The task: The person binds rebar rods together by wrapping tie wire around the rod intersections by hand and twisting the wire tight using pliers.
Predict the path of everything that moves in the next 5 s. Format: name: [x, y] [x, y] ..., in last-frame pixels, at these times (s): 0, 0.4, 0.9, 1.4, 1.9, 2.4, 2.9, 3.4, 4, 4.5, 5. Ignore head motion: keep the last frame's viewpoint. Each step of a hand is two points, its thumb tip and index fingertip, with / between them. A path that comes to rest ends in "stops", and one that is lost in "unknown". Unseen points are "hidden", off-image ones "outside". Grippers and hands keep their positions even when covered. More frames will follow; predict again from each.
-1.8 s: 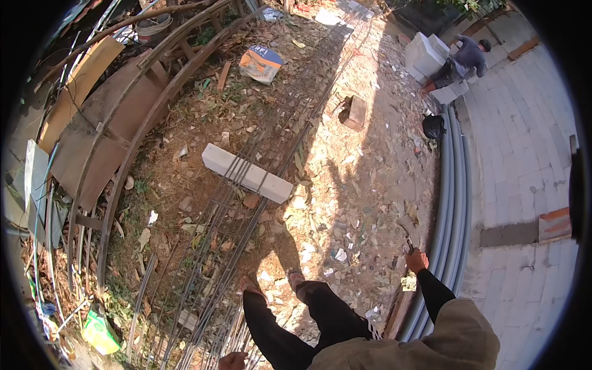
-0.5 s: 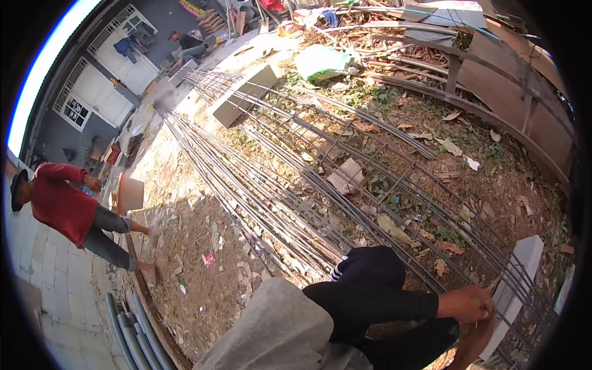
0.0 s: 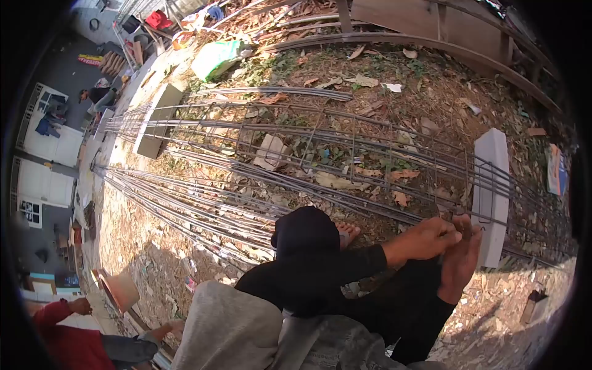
thin tie wire: [460, 222] [471, 252] [446, 139] [386, 116] [397, 121] [393, 118] [396, 120] [398, 124] [405, 121] [398, 120] [402, 129]
left hand: [458, 238]/[445, 246] [456, 265]/[450, 274] [447, 152]/[442, 142] [389, 125]/[386, 118] [400, 128]/[396, 125] [394, 125]/[393, 124] [399, 125]/[393, 127] [399, 126]/[394, 127] [400, 125]/[396, 126] stops
right hand: [479, 236]/[470, 222] [490, 253]/[482, 246] [446, 228]/[437, 228] [389, 199]/[393, 199] [391, 195]/[393, 194] [390, 194]/[392, 194] [413, 211]/[410, 216] [420, 208]/[420, 207] [421, 116]/[422, 118] [404, 118]/[406, 121] [401, 138]/[407, 129]

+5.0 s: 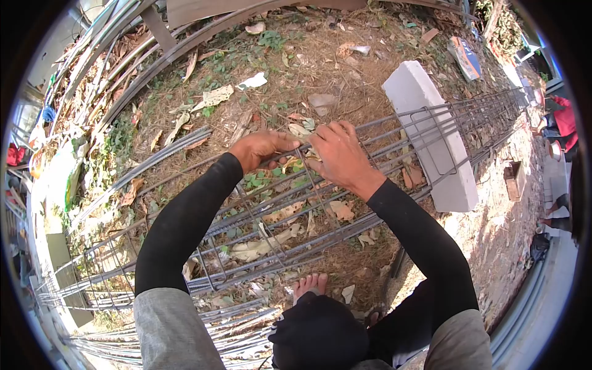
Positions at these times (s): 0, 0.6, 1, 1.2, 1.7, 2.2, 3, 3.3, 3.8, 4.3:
thin tie wire: [304, 145] [299, 140] [300, 141] [296, 141] [297, 145] [297, 150] hidden hidden [290, 161] [324, 129]
left hand: [299, 141]/[298, 145] [296, 140]/[302, 155] [297, 142]/[297, 160] [297, 142]/[298, 159] [295, 145]/[296, 156] [300, 142]/[294, 148] [280, 156]/[275, 150] [291, 150]/[292, 145] stops
right hand: [312, 161]/[314, 143] [307, 143]/[305, 139] [312, 133]/[309, 134] [304, 127]/[302, 129] [286, 148]/[291, 147] [299, 183]/[302, 181] [299, 198]/[308, 190] [291, 191]/[296, 193] [265, 191]/[284, 209] [348, 126]/[348, 123]

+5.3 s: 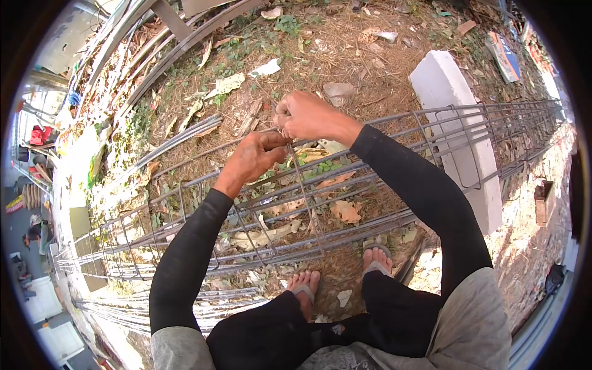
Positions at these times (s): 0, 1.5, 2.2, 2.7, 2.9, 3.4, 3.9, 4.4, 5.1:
metal pliers: [409, 264] [409, 264] [429, 260] [381, 146] [315, 107] [297, 119] [307, 126] [317, 130] [294, 123]
thin tie wire: [281, 129] [290, 143] [291, 144] [290, 143] [288, 143] [289, 145] [293, 144] stops
right hand: [279, 120]/[286, 123] [390, 230]/[389, 232] [426, 276]/[427, 269] [445, 164]/[389, 130] [354, 94]/[300, 96] [320, 103]/[287, 107] [319, 116]/[317, 109] [341, 138]/[340, 112] [327, 102]/[278, 97]

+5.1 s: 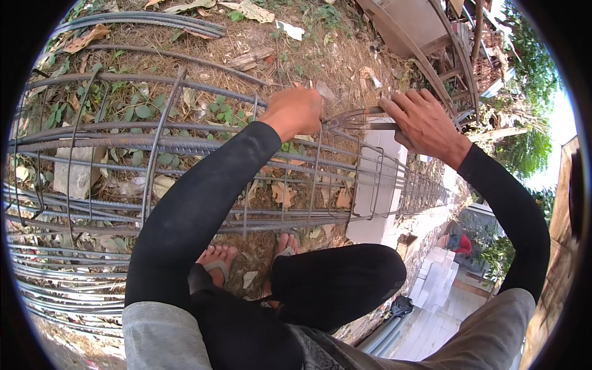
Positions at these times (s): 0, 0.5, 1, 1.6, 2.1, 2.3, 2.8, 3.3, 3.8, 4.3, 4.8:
metal pliers: [364, 118] [366, 126] [366, 119] [364, 118] [365, 139] [363, 134] [397, 165] [380, 213] [370, 240] [393, 220] [393, 220]
thin tie wire: [323, 124] [323, 122] [323, 122] [323, 122] [323, 122] [321, 121] [323, 113] [403, 186] [381, 191] [381, 230] [367, 247]
right hand: [398, 129]/[384, 99] [392, 149]/[394, 137] [398, 132]/[398, 112] [394, 134]/[390, 106] [384, 168]/[385, 134] [384, 147]/[391, 129] [410, 180]/[394, 192] [397, 238]/[371, 235] [381, 263]/[370, 242] [390, 237]/[389, 230] [389, 241]/[379, 233]

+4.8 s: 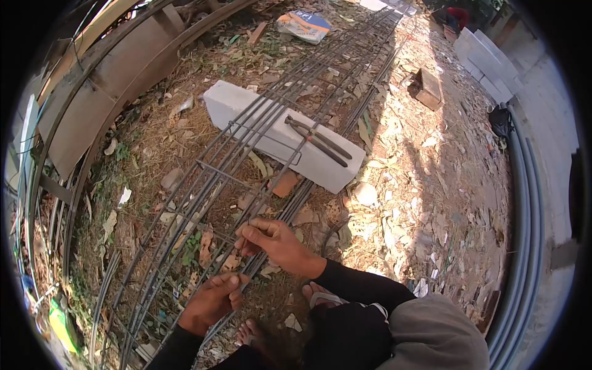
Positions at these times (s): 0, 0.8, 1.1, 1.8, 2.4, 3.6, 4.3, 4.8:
thin tie wire: [240, 261] [207, 291] [213, 290] [196, 293] [192, 298] [197, 292] [207, 291] [204, 300]
left hand: [236, 278]/[249, 280] [189, 306]/[186, 299] [203, 301]/[200, 300] [202, 303]/[195, 298] [201, 303]/[200, 301] [203, 303]/[201, 296] [206, 302]/[204, 297] [202, 299]/[202, 299]
right hand: [248, 228]/[237, 234] [234, 272]/[230, 274] [232, 287]/[226, 281] [201, 283]/[197, 277] [191, 287]/[188, 284] [196, 290]/[203, 285] [211, 292]/[215, 290] [205, 299]/[210, 299]

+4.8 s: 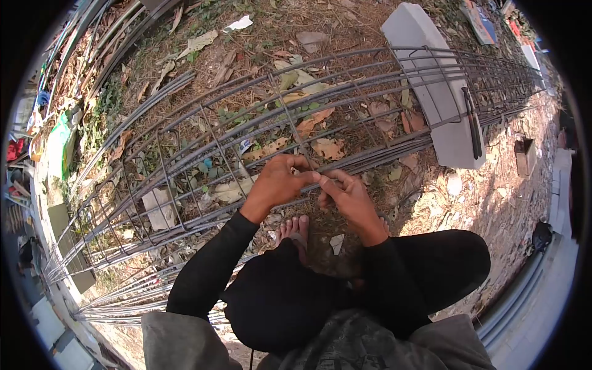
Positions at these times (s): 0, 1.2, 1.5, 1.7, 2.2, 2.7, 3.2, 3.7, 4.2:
left hand: [319, 176]/[310, 174] [317, 178]/[306, 174] [317, 177]/[309, 174] [315, 178]/[307, 175] [320, 173]/[305, 170] [316, 184]/[311, 181] [310, 188]/[308, 172] [312, 177]/[308, 175] [314, 176]/[307, 177]
right hand: [320, 178]/[316, 180] [331, 199]/[326, 196] [299, 184]/[291, 181] [293, 181]/[285, 171] [283, 174]/[273, 171] [336, 169]/[341, 164] [321, 177]/[319, 176] [320, 188]/[323, 177] [320, 197]/[327, 187]

